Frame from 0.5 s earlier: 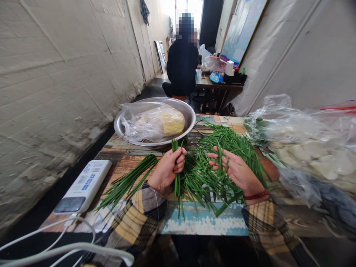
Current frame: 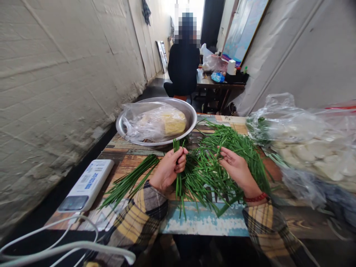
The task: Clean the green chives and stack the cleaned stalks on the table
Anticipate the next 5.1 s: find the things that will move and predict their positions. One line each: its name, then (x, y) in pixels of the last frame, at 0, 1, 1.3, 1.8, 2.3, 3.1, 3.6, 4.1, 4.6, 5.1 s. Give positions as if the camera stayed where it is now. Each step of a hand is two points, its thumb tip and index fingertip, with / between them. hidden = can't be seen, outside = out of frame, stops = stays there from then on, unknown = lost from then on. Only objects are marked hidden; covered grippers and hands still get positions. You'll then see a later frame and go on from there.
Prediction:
single chive stalk: hidden hidden hidden hidden (222, 155) (201, 156) (197, 158) (194, 158) hidden hidden
left hand: (185, 148)/(187, 154) (186, 148)/(187, 153) (186, 148)/(187, 154) (185, 149)/(187, 154) (187, 149)/(188, 155) (195, 156)/(192, 161) (191, 153)/(189, 159) (200, 158)/(198, 151) (184, 147)/(184, 157) (183, 146)/(185, 150)
right hand: (220, 159)/(218, 148) (216, 165)/(220, 166) (216, 155)/(220, 158) (220, 146)/(221, 150) (226, 146)/(226, 148) (207, 156)/(206, 162) (206, 157)/(201, 162) (197, 163)/(197, 172) (222, 149)/(216, 150) (206, 161)/(198, 158)

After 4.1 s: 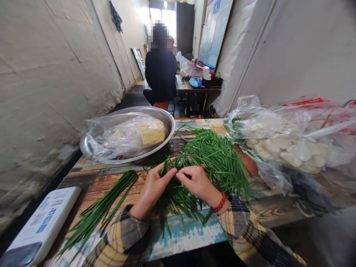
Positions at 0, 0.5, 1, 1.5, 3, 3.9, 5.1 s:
bunch of green chives: (164, 185) (158, 183) (157, 183) (158, 185) (160, 187) (162, 189) (164, 187)
left hand: (179, 170)/(178, 162) (161, 160)/(163, 171) (160, 160)/(164, 164) (161, 161)/(166, 166) (163, 162)/(168, 168) (171, 167)/(175, 172) (170, 167)/(173, 174)
right hand: (178, 175)/(179, 184) (202, 156)/(197, 157) (188, 171)/(180, 169) (207, 164)/(206, 162) (197, 164)/(197, 166) (196, 162)/(198, 161) (198, 163)/(195, 167)

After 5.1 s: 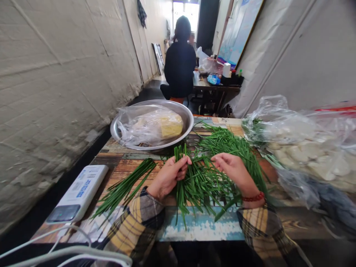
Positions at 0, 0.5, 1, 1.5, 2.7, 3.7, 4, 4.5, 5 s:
single chive stalk: hidden hidden hidden hidden hidden (209, 170) (202, 175) (193, 173) hidden
left hand: (188, 158)/(190, 165) (181, 152)/(182, 159) (180, 153)/(181, 160) (181, 153)/(182, 160) (181, 153)/(183, 159) (184, 154)/(184, 160) (186, 156)/(189, 159) (189, 159)/(192, 164) (180, 152)/(182, 158)
right hand: (215, 159)/(210, 163) (223, 164)/(229, 164) (224, 160)/(222, 157) (223, 158)/(217, 153) (220, 156)/(218, 153) (206, 163)/(204, 167) (200, 168)/(198, 171) (194, 171)/(196, 178) (232, 149)/(228, 152)

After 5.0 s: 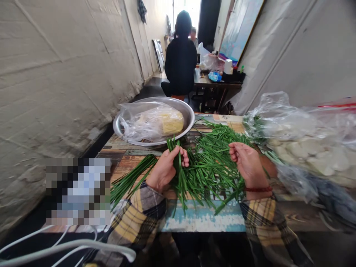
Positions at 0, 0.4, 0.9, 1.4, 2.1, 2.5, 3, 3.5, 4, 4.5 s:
bunch of green chives: (178, 168) (172, 164) (175, 167) (182, 174) (177, 168) (176, 169) (180, 171) (175, 166) (176, 167) (178, 170)
left hand: (182, 147)/(184, 153) (177, 147)/(182, 150) (184, 149)/(186, 153) (194, 158)/(197, 160) (183, 148)/(182, 154) (184, 148)/(184, 152) (189, 153)/(192, 157) (180, 146)/(181, 154) (182, 146)/(183, 153) (183, 148)/(184, 154)
right hand: (233, 144)/(229, 147) (214, 162)/(212, 161) (213, 154)/(211, 157) (198, 166)/(196, 168) (210, 163)/(206, 162) (209, 160)/(209, 162) (202, 167)/(202, 171) (223, 153)/(220, 154) (216, 163)/(216, 163) (213, 158)/(211, 158)

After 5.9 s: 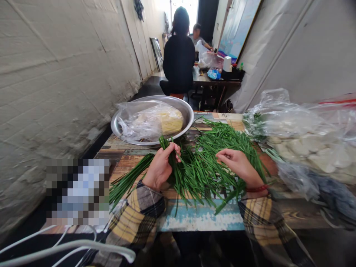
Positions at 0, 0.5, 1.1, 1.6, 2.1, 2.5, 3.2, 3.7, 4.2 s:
bunch of green chives: (173, 163) (173, 165) (174, 165) (174, 166) (174, 167) (174, 168) stops
left hand: (176, 144)/(177, 150) (178, 145)/(179, 152) (179, 146)/(180, 152) (178, 146)/(180, 152) (179, 146)/(181, 153) (179, 146)/(180, 153) (180, 147)/(181, 153) (186, 152)/(188, 153) (184, 149)/(179, 154)
right hand: (218, 156)/(216, 158) (215, 156)/(212, 156) (216, 156)/(210, 154) (216, 158)/(216, 157) (213, 154)/(209, 156) (210, 160)/(210, 161) (211, 157)/(211, 159) (203, 163)/(203, 165) (211, 158)/(209, 158)

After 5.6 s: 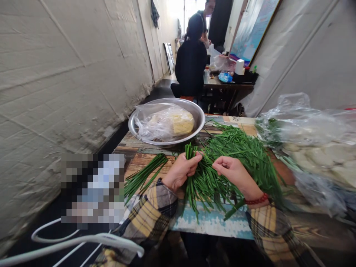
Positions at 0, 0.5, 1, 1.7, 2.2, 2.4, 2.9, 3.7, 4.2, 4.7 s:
bunch of green chives: (191, 174) (191, 173) (192, 173) (193, 175) (189, 171) (183, 168) (186, 163) (186, 166) stops
left hand: (203, 156)/(201, 158) (204, 156)/(199, 158) (204, 156)/(201, 160) (206, 160)/(207, 159) (196, 151)/(199, 154) (190, 147)/(191, 148) (189, 146)/(188, 149) (193, 147)/(194, 151) stops
right hand: (213, 165)/(215, 169) (217, 160)/(217, 163) (215, 162)/(213, 162) (213, 161)/(213, 165) (215, 162)/(214, 165) (219, 161)/(219, 165) (235, 154)/(233, 158) (232, 154)/(226, 155) (229, 156)/(224, 155) (227, 158)/(225, 160)

